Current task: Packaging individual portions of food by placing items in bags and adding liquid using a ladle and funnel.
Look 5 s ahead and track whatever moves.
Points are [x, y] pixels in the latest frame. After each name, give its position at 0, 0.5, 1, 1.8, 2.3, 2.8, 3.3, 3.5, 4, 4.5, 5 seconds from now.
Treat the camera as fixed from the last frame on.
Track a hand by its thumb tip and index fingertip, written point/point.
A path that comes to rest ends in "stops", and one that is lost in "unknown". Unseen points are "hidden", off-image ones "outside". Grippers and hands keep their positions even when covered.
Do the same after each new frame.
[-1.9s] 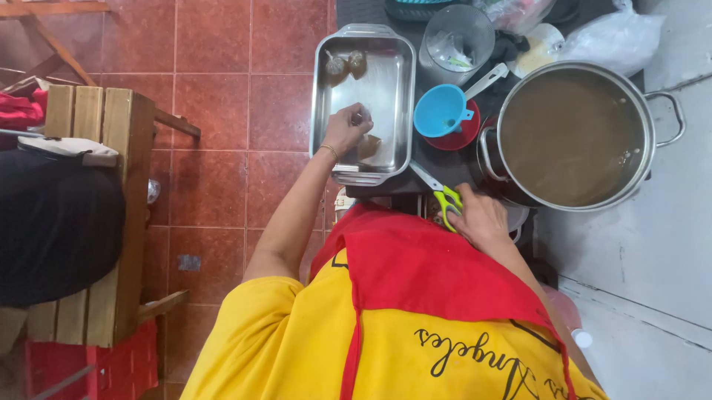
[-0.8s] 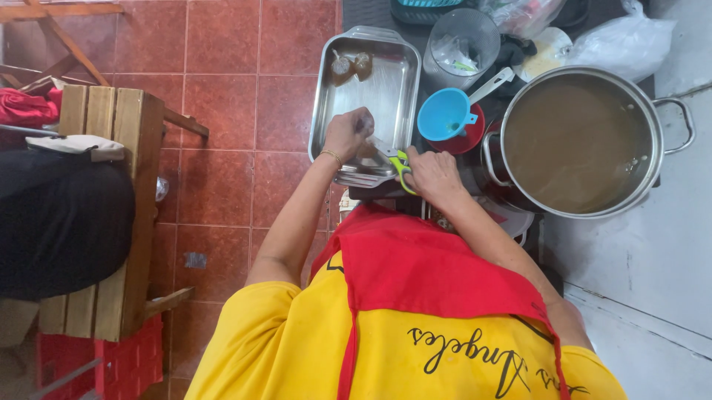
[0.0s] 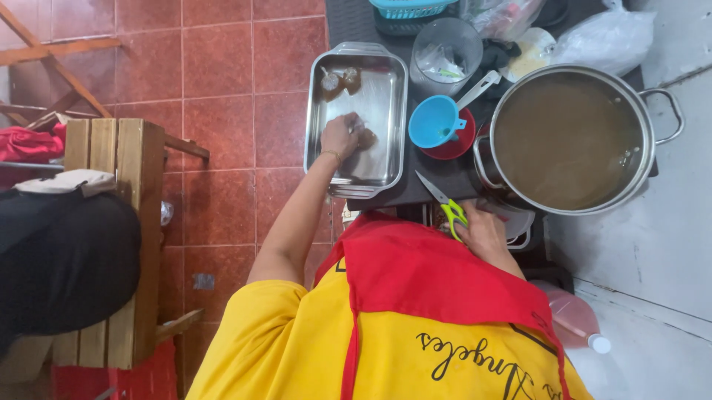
green-handled scissors: [447, 203] [432, 180] [449, 178] stops
small clear plastic portion bag: [365, 138] [333, 90] stops
small clear plastic portion bag: hidden hidden hidden hidden hidden hidden hidden hidden [442, 27] [473, 163] [447, 156]
left hand: [359, 129]/[359, 124] [305, 99]/[304, 97] [349, 141]/[356, 124] [423, 207]/[430, 195] [384, 177]/[391, 165] [397, 127]/[411, 123] [447, 84]/[441, 71] [446, 64]/[445, 72] [435, 24]/[444, 28] [478, 146]/[501, 146] [437, 128]/[441, 125]
right hand: [457, 227]/[461, 211] [442, 202]/[444, 180] [441, 201]/[436, 191] [518, 233]/[516, 235] [469, 222]/[466, 215] [463, 211]/[455, 198] [475, 223]/[470, 210] [483, 229]/[476, 217] [484, 225]/[471, 215] [470, 158]/[485, 132] [448, 174]/[453, 163]

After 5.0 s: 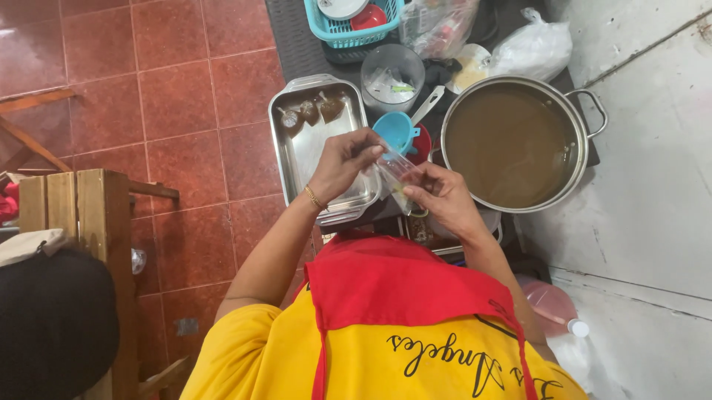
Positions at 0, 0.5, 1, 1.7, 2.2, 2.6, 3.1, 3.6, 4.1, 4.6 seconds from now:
small clear plastic portion bag: [397, 174] [404, 180] [394, 196] [385, 204] [387, 203] [378, 200] [369, 199] [363, 203] [340, 184] [357, 177]
left hand: [383, 150]/[387, 147] [373, 175]/[375, 169] [354, 160]/[353, 161] [368, 194]/[371, 206] [390, 218]/[383, 193] [369, 202]/[372, 187] [379, 210]/[378, 190] [362, 197]/[366, 195] [342, 181]/[345, 172] [356, 179]/[359, 166]
right hand: [400, 192]/[403, 181] [445, 187]/[444, 197] [449, 201]/[451, 204] [388, 208]/[389, 216] [395, 204]/[402, 195] [387, 199]/[394, 190] [379, 192]/[382, 184] [373, 194]/[379, 195] [406, 147]/[406, 153] [398, 151]/[406, 153]

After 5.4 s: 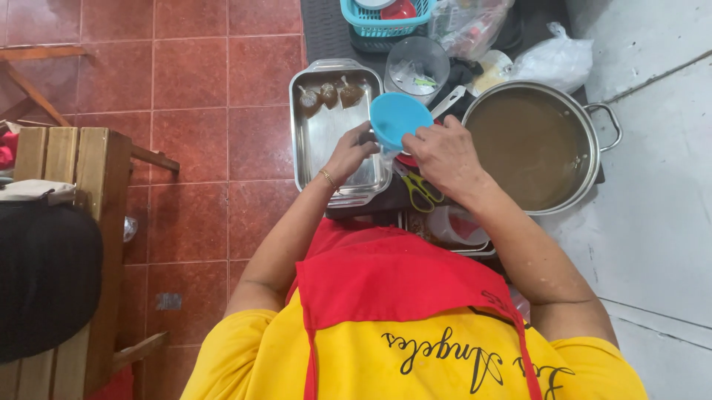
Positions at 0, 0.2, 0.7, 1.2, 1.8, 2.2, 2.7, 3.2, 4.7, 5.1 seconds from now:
blue plastic funnel: [400, 120] [407, 112] [387, 112] [378, 112] [350, 113] [318, 120] [343, 106] [418, 100] [456, 85] [393, 75]
white plastic ladle: [442, 107] [442, 107] [442, 107] [442, 107] [442, 107] [431, 116] [483, 77] [540, 132] [538, 61] [456, 107]
small clear plastic portion bag: [383, 158] [386, 149] [370, 147] [368, 148] [346, 144] [320, 153] [344, 149] hidden hidden hidden
left hand: [381, 147]/[384, 125] [390, 158]/[387, 119] [368, 151]/[373, 142] [368, 141]/[370, 140] [364, 145]/[357, 134] [337, 149]/[331, 137] [356, 137]/[350, 127] [401, 126]/[395, 112] [440, 113]/[440, 101] [395, 114]/[392, 99]
right hand: [411, 143]/[417, 149] [410, 134]/[416, 139] [390, 137]/[392, 132] [387, 130]/[386, 130] [447, 74]/[459, 64] [452, 105]/[456, 93] [522, 81]/[530, 87] [559, 159]/[554, 158] [581, 140]/[572, 136] [470, 115]/[470, 113]

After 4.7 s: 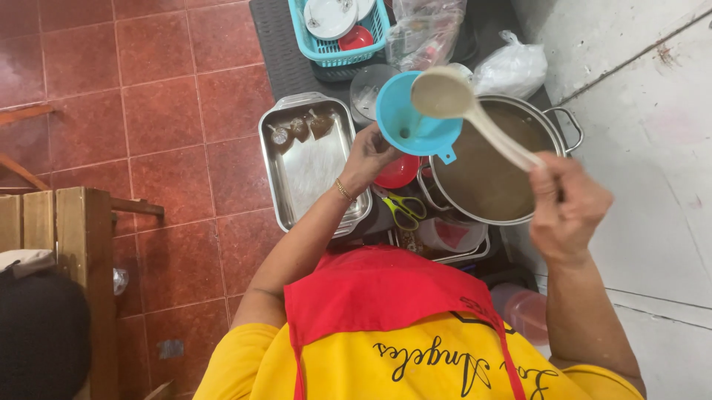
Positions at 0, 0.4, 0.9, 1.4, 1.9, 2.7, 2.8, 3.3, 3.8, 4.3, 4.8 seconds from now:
blue plastic funnel: [417, 114] [353, 116] [363, 141] [394, 137] [370, 163] stops
white plastic ladle: [478, 118] [416, 148] [401, 148] [381, 149] stops
small clear plastic portion bag: hidden hidden hidden [353, 172] [339, 173] [336, 201] [335, 199] [326, 191] [335, 200] [329, 204] [346, 205]
left hand: [407, 144]/[405, 131] [363, 151]/[358, 136] [366, 165]/[359, 150] [359, 174]/[357, 163] [344, 171]/[338, 170] [324, 193]/[320, 191] [323, 190]/[320, 187] [338, 208]/[333, 175] [343, 182]/[343, 198] [339, 194]/[334, 212] [356, 197]/[353, 204]
right hand: [539, 165]/[532, 160] [436, 139]/[437, 137] [390, 110]/[383, 93] [421, 116]/[410, 109] [344, 165]/[346, 176] [342, 185]/[348, 185] [341, 183]/[344, 179] [327, 183]/[319, 181] [361, 130]/[360, 110] [415, 104]/[404, 99] [356, 181]/[360, 179]

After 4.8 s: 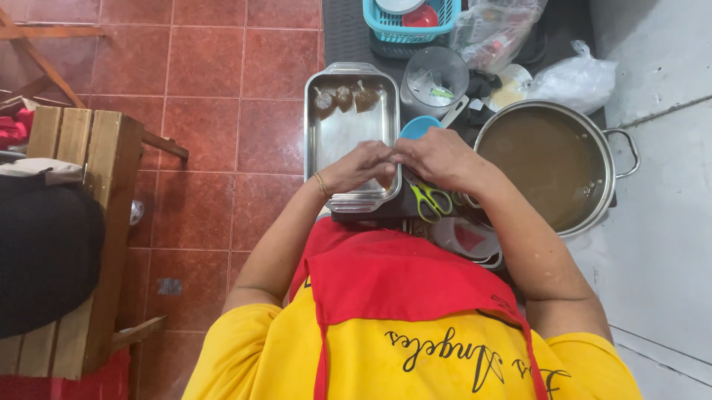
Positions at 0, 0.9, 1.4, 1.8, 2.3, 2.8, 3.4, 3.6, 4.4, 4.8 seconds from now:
small clear plastic portion bag: [385, 177] [374, 158] [369, 139] [378, 155] [365, 160] [363, 147] [374, 155] [374, 149] [375, 162] [360, 159]
left hand: [399, 170]/[391, 178] [378, 153]/[382, 149] [375, 121]/[373, 116] [378, 152]/[375, 139] [379, 150]/[379, 139] [371, 132]/[366, 135] [384, 146]/[379, 136] [383, 148]/[379, 146] [388, 159]/[385, 161] [366, 156]/[367, 158]
right hand: [400, 155]/[403, 154] [413, 137]/[412, 145] [372, 139]/[371, 151] [383, 136]/[387, 152] [373, 149]/[375, 130] [374, 143]/[375, 135] [388, 133]/[383, 141] [394, 132]/[388, 144] [400, 125]/[395, 148] [385, 156]/[376, 152]

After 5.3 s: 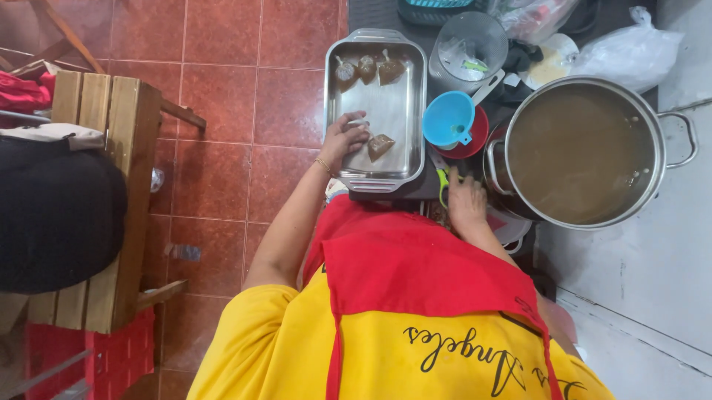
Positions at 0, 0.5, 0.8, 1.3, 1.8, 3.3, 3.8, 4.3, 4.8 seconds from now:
green-handled scissors: [443, 178] [457, 204] [397, 174] [376, 165] [376, 164] [458, 203] [452, 182] [475, 170] [475, 170]
small clear plastic portion bag: [379, 146] [376, 144] [377, 148] [377, 144] [375, 145] [383, 115] [387, 63] [404, 62] [404, 62]
left hand: [363, 127]/[364, 115] [366, 134]/[368, 127] [359, 138]/[360, 132] [358, 136]/[354, 138] [360, 137]/[355, 141] [378, 116]/[379, 109] [386, 69]/[379, 56] [424, 190]/[418, 194] [432, 165]/[432, 169]
right hand: [460, 189]/[455, 171] [453, 230]/[462, 216] [401, 173]/[399, 200] [370, 163]/[374, 197] [370, 168]/[375, 190] [448, 220]/[460, 215] [460, 204]/[467, 187] [451, 180]/[449, 155] [516, 235]/[519, 230]

